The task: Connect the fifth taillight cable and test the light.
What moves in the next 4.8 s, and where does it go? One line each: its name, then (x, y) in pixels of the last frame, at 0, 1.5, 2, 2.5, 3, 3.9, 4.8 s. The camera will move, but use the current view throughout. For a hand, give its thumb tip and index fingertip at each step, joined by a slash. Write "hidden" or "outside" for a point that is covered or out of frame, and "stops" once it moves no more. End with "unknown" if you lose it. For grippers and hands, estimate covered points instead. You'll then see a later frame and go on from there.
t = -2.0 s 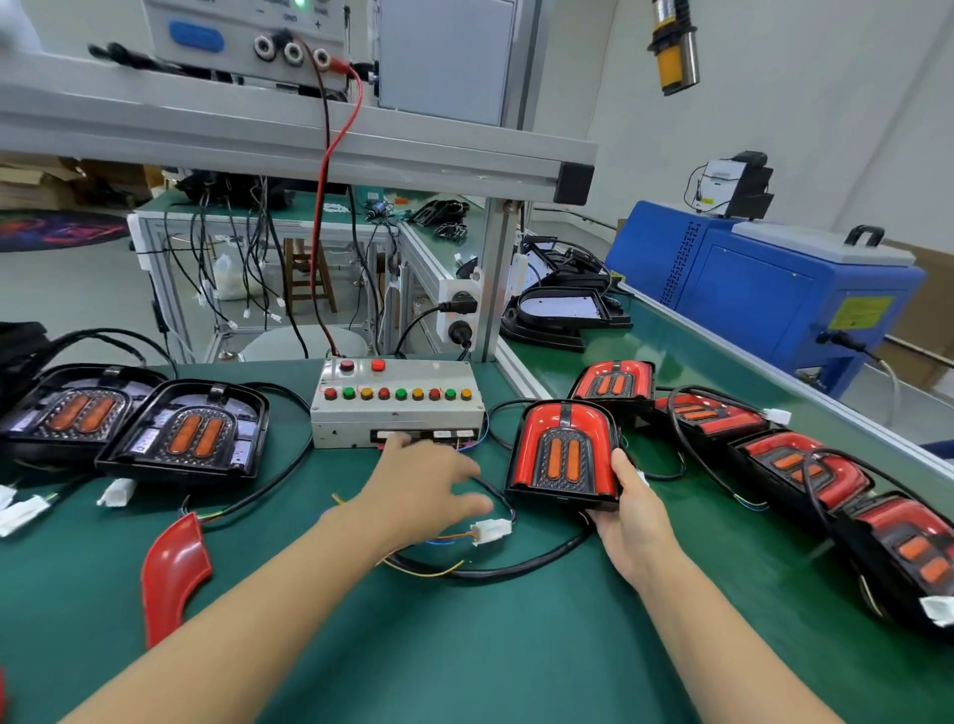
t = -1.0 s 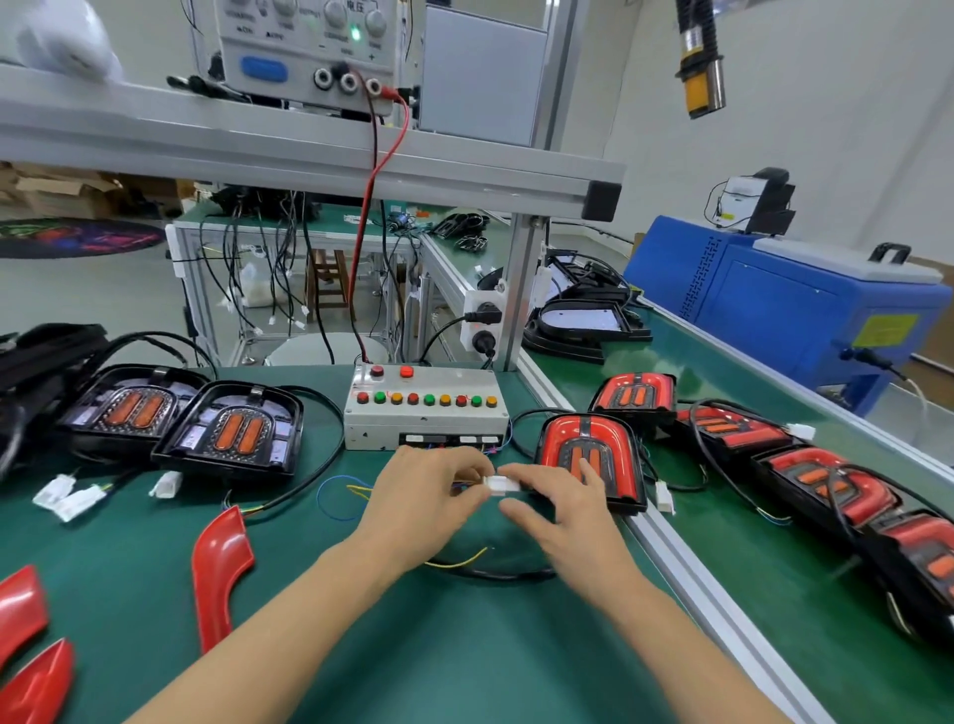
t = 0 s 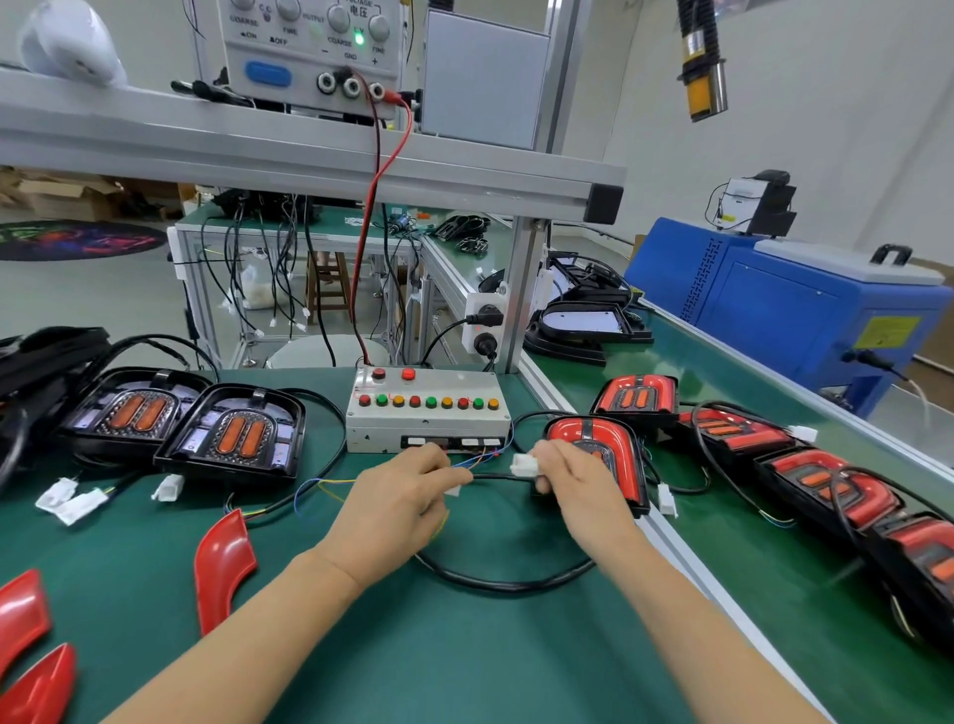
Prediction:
red and black taillight with cable: (599, 460) (621, 455) (626, 467) (692, 447) (762, 438) (758, 393) (759, 404)
white test connector with coloured wires: (331, 494) (398, 495) stops
left hand: (422, 510)/(461, 490) (512, 453)/(496, 399) (603, 485)/(554, 417) (645, 452)/(645, 405) (686, 438)/(648, 397) (693, 453)/(650, 384) (675, 464)/(695, 399)
right hand: (538, 438)/(537, 481) (637, 465)/(629, 473) (648, 472)/(630, 473) (706, 457)/(687, 451) (769, 447)/(757, 450) (763, 392)/(761, 401) (787, 395)/(819, 406)

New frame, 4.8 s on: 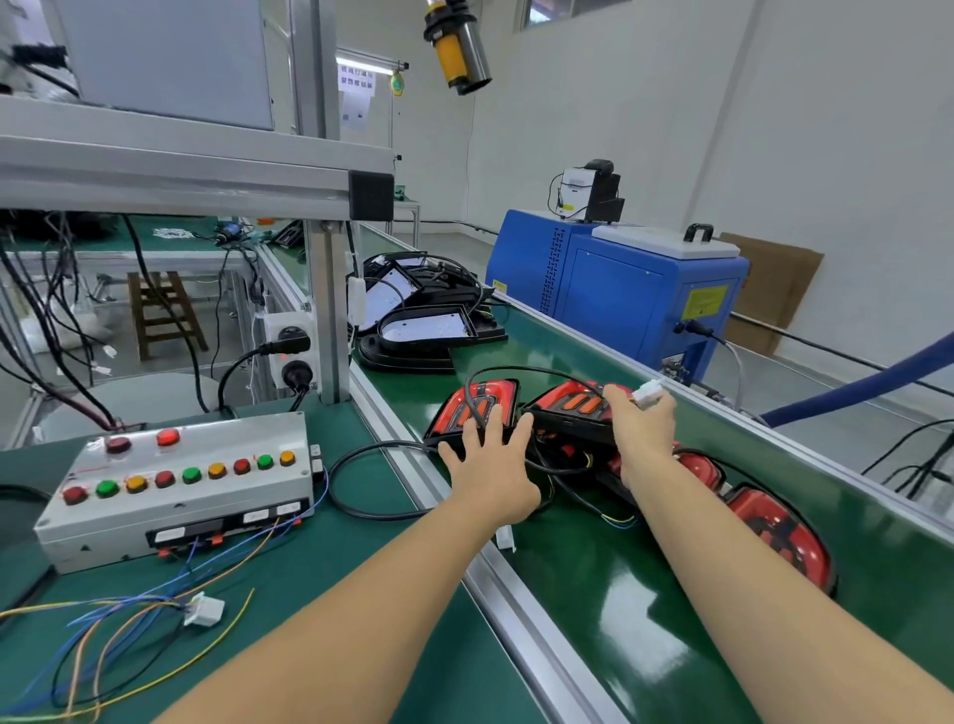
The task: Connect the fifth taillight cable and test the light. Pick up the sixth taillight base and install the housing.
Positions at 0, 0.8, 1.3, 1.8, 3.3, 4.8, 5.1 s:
red and black taillight with cable: (577, 411) (572, 407) (551, 416) stops
left hand: (512, 487)/(526, 408) (525, 493)/(533, 411) (477, 500)/(485, 428) (329, 571)/(305, 480) outside outside outside
right hand: (612, 389)/(644, 394) (599, 387)/(623, 388) (564, 385)/(584, 370) (386, 479)/(415, 423) outside outside outside

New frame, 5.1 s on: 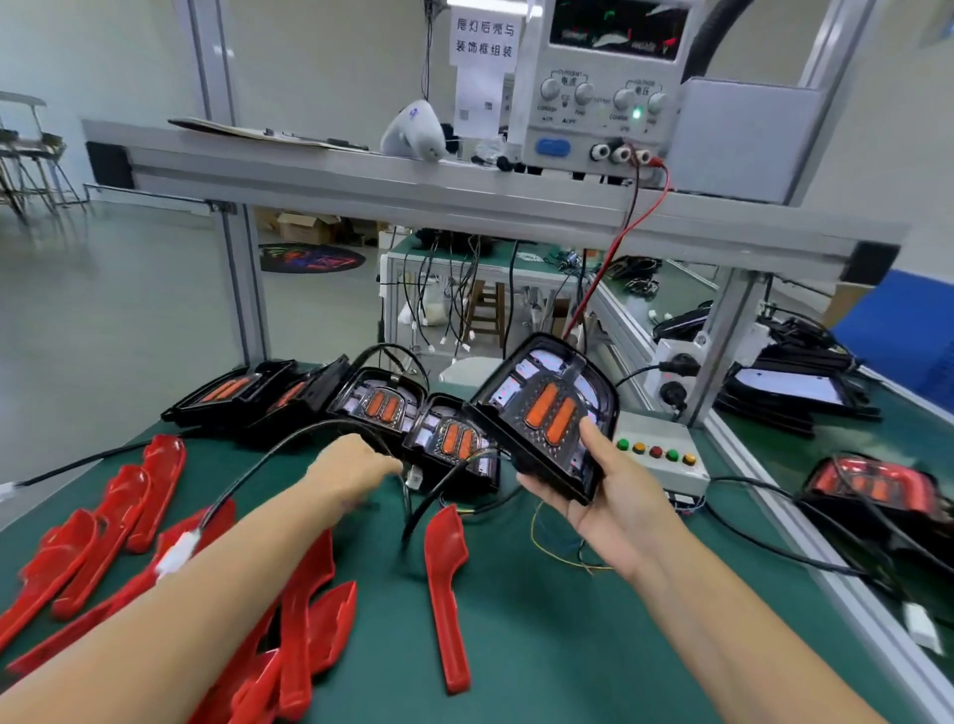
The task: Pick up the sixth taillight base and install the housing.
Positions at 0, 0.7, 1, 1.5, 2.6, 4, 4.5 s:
black taillight base with orange strips and cable: (546, 413) (624, 507) (644, 543) (685, 581) (682, 607) (691, 612) (691, 618)
curved red plastic housing piece: (446, 590) (446, 590) (446, 590) (446, 590) (459, 593) (750, 544) (742, 582)
left hand: (397, 465)/(377, 471) (312, 376)/(329, 362) (360, 319)/(387, 316) (392, 393)/(413, 387) (463, 513)/(465, 501) (641, 520)/(633, 521) (604, 524)/(607, 515)
right hand: (572, 423)/(537, 420) (651, 516)/(606, 509) (667, 545)/(628, 543) (705, 570)/(673, 580) (692, 590)/(671, 578) (745, 584)/(729, 573) (732, 610)/(725, 587)

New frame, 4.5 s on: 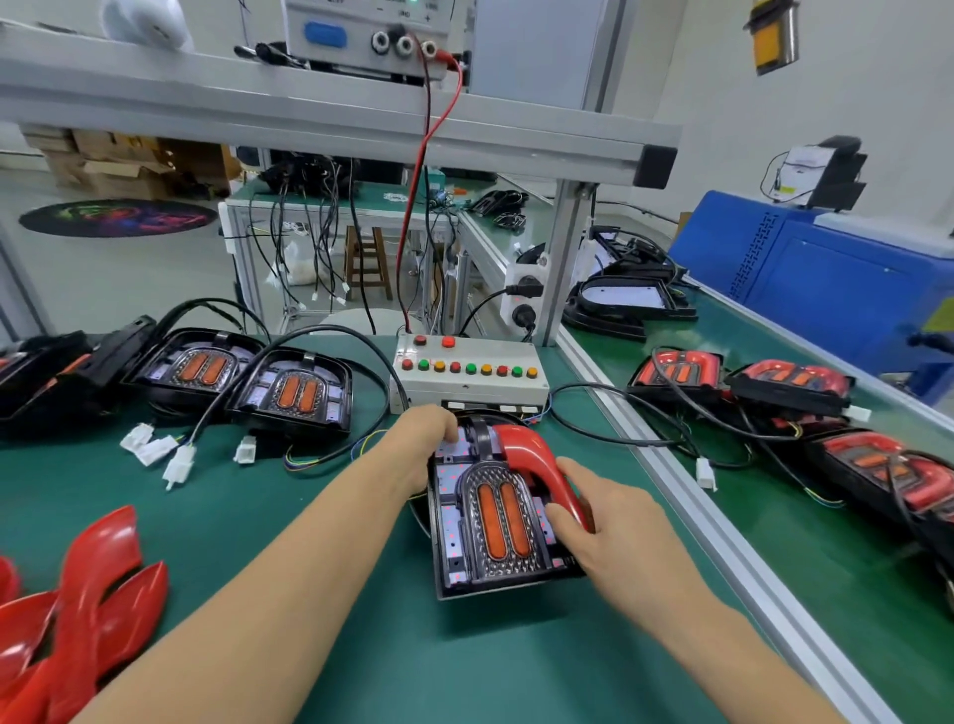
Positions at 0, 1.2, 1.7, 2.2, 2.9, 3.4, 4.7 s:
black taillight base with orange strips and cable: (501, 508) (489, 514) (485, 502) (466, 504) (478, 500) stops
curved red plastic housing piece: (543, 466) (518, 471) (512, 467) (462, 449) (491, 474) stops
curved red plastic housing piece: outside outside outside outside outside outside (301, 379)
left hand: (450, 445)/(449, 436) (491, 423)/(481, 430) (390, 418)/(421, 407) (285, 443)/(318, 408) outside outside (311, 389)/(322, 400)
right hand: (547, 493)/(543, 475) (517, 496)/(509, 497) (508, 483)/(508, 511) (461, 450)/(463, 426) (59, 560)/(58, 516) outside (344, 414)/(344, 362)

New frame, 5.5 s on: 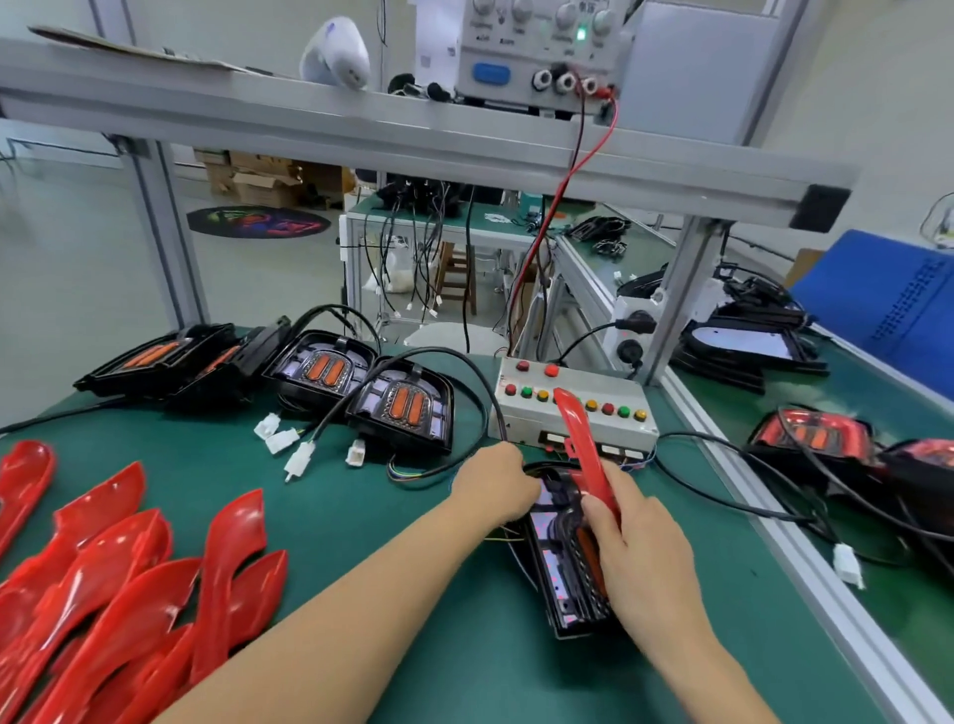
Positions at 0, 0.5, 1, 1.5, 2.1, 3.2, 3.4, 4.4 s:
black taillight base with orange strips and cable: (574, 552) (568, 524) (582, 513) (586, 507) (594, 510) (587, 501) (587, 505) (637, 512)
curved red plastic housing piece: (582, 483) (567, 456) (618, 489) (625, 492) (633, 499) (628, 468) (628, 470) (705, 508)
curved red plastic housing piece: (586, 452) (596, 459) (536, 500) (531, 493) (537, 500) (533, 500) (532, 503) (588, 475)
left hand: (522, 481)/(516, 485) (518, 444)/(546, 459) (510, 419)/(544, 444) (512, 419)/(544, 444) (553, 445)/(548, 439) (536, 437)/(532, 428) (539, 441)/(532, 433) (616, 461)/(626, 456)
right hand: (590, 483)/(584, 445) (602, 500)/(589, 450) (551, 625)/(559, 549) (554, 609)/(565, 540) (546, 600)/(559, 532) (563, 571)/(564, 555) (558, 574)/(564, 559) (735, 470)/(613, 465)

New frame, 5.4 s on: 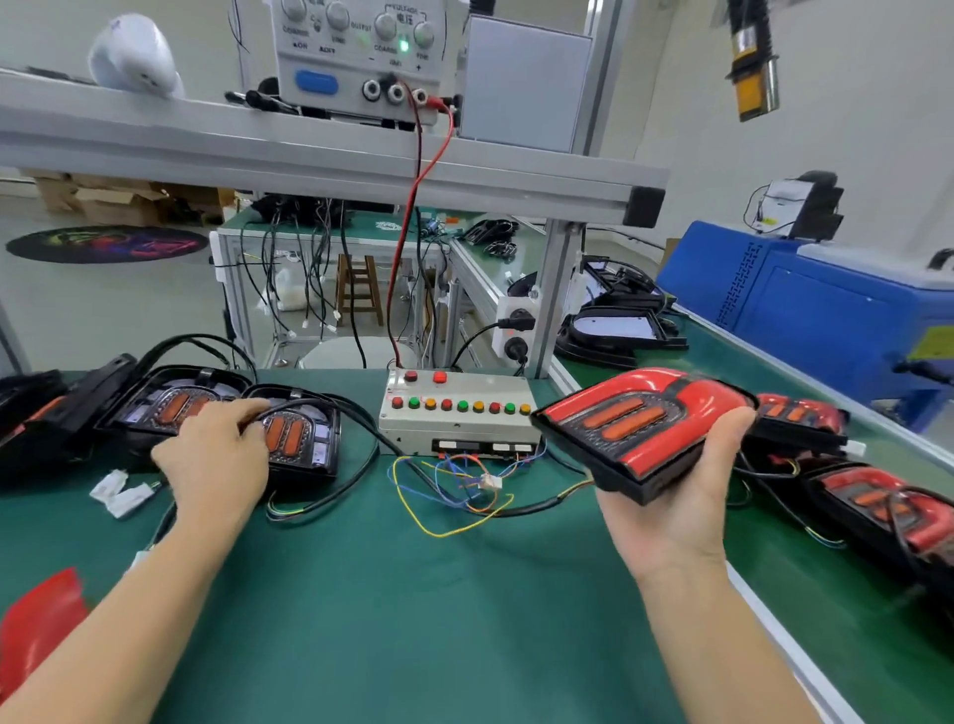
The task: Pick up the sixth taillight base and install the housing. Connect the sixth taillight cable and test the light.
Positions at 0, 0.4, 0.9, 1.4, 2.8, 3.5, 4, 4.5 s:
black taillight base with orange strips and cable: (644, 427) (735, 369) (693, 443) (658, 496) (671, 501) stops
curved red plastic housing piece: (689, 424) (754, 350) (732, 438) (700, 493) stops
curved red plastic housing piece: (608, 394) (687, 340) (660, 418) (624, 471) (635, 467) stops
white test connector with coloured wires: (453, 490) (453, 490) (453, 490) (453, 490) (453, 490) (450, 511) (466, 524) (467, 532)
left hand: (247, 421)/(265, 402) (288, 409)/(297, 384) (310, 413)/(338, 391) (431, 413)/(469, 408) (466, 444)/(476, 429) (437, 455)/(464, 440) (482, 472)/(492, 461) (485, 477)/(493, 479)
right hand: (744, 407)/(642, 365) (823, 335)/(740, 321) (757, 397)/(694, 404) (696, 470)/(674, 494) (495, 477)/(510, 482) (547, 480)/(544, 477) (526, 456)/(531, 457) (512, 462)/(519, 464)

